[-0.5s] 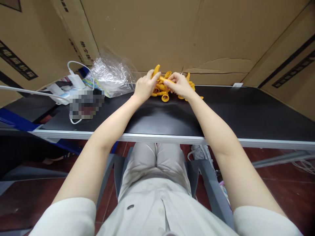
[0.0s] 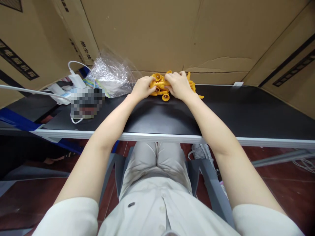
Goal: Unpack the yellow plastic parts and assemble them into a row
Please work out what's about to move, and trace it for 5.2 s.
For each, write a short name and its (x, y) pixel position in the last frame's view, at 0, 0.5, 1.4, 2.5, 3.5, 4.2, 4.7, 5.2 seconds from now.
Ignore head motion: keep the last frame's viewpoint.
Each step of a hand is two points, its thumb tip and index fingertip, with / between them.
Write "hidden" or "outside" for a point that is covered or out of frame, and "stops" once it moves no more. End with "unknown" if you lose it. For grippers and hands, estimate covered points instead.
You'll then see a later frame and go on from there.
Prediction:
yellow T-handle with metal screw: (154, 84) (150, 93) (146, 96) (131, 85) hidden (131, 83) (135, 83) (129, 84)
yellow plastic sheath: (163, 83) (159, 87) (183, 71) (185, 74) hidden (198, 81) stops
left hand: (154, 87)/(156, 82) (154, 95)/(151, 96) (148, 98)/(149, 98) (129, 92)/(130, 87) unknown
right hand: (164, 84)/(163, 82) (164, 82)/(159, 84) (180, 72)/(179, 70) (180, 75)/(181, 72) unknown

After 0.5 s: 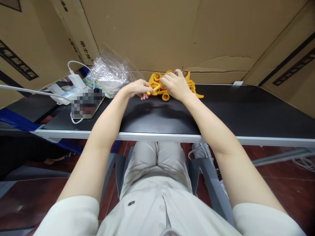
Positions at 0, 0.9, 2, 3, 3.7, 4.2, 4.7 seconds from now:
yellow T-handle with metal screw: (150, 92) (146, 95) (130, 85) hidden (131, 82) (134, 82) (129, 84)
yellow plastic sheath: (158, 87) (183, 71) (184, 73) hidden (198, 81) stops
left hand: (154, 94)/(151, 96) (148, 97)/(149, 98) (129, 91)/(130, 87) unknown
right hand: (163, 81)/(159, 83) (180, 71)/(178, 69) (180, 75)/(181, 71) unknown

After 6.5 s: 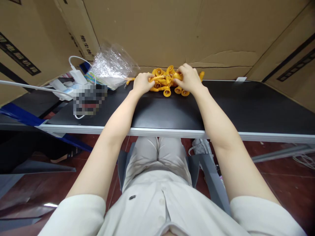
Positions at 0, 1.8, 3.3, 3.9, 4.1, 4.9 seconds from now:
yellow T-handle with metal screw: (154, 79) (130, 73) (135, 79) stops
yellow plastic sheath: (177, 76) (204, 76) stops
yellow T-handle with metal screw: hidden hidden hidden (184, 77) (181, 77) (166, 81)
left hand: (152, 83)/(154, 78) (132, 83)/(135, 77) (143, 85)/(135, 83) (149, 76)/(153, 72) (153, 78)/(157, 68) (162, 85)/(171, 71)
right hand: (173, 79)/(175, 76) (198, 85)/(201, 84) (197, 81)/(197, 80) (185, 74)/(185, 81) unknown

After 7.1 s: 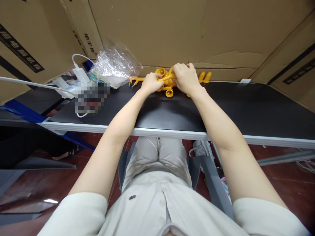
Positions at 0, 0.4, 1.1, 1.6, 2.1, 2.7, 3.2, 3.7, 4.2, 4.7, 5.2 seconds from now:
yellow T-handle with metal screw: (161, 80) (162, 81) (161, 81) (161, 81) (136, 67) (141, 75) (141, 76) (141, 78) (143, 77) (141, 78) (140, 79)
yellow plastic sheath: (170, 76) (170, 78) (172, 78) (172, 76) (187, 69) (204, 68) (209, 72) (213, 75) (216, 78) (211, 76) (211, 78)
left hand: (161, 83)/(163, 79) (161, 84)/(162, 83) (161, 84)/(161, 81) (160, 85)/(161, 83) (136, 71)/(138, 71) (141, 81)/(144, 75) unknown
right hand: (175, 74)/(171, 74) (172, 79)/(169, 75) (171, 80)/(171, 75) (172, 74)/(171, 72) (183, 66)/(180, 68) (202, 64)/(200, 67) unknown

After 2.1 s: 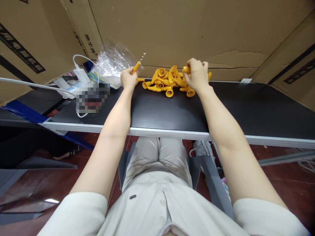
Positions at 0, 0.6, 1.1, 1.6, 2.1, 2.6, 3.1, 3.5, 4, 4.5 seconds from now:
yellow T-handle with metal screw: (136, 67) (141, 75) (141, 77) (141, 78) (143, 78) (142, 78) stops
yellow plastic sheath: (187, 69) (204, 68) (209, 72) (213, 75) (216, 78) (211, 76) stops
yellow T-shaped part with sheath: hidden hidden hidden hidden hidden hidden (175, 81) (170, 71) (167, 78) (167, 81)
left hand: (137, 72)/(138, 71) (142, 81)/(144, 75) unknown
right hand: (183, 67)/(180, 68) (202, 64)/(200, 67) unknown

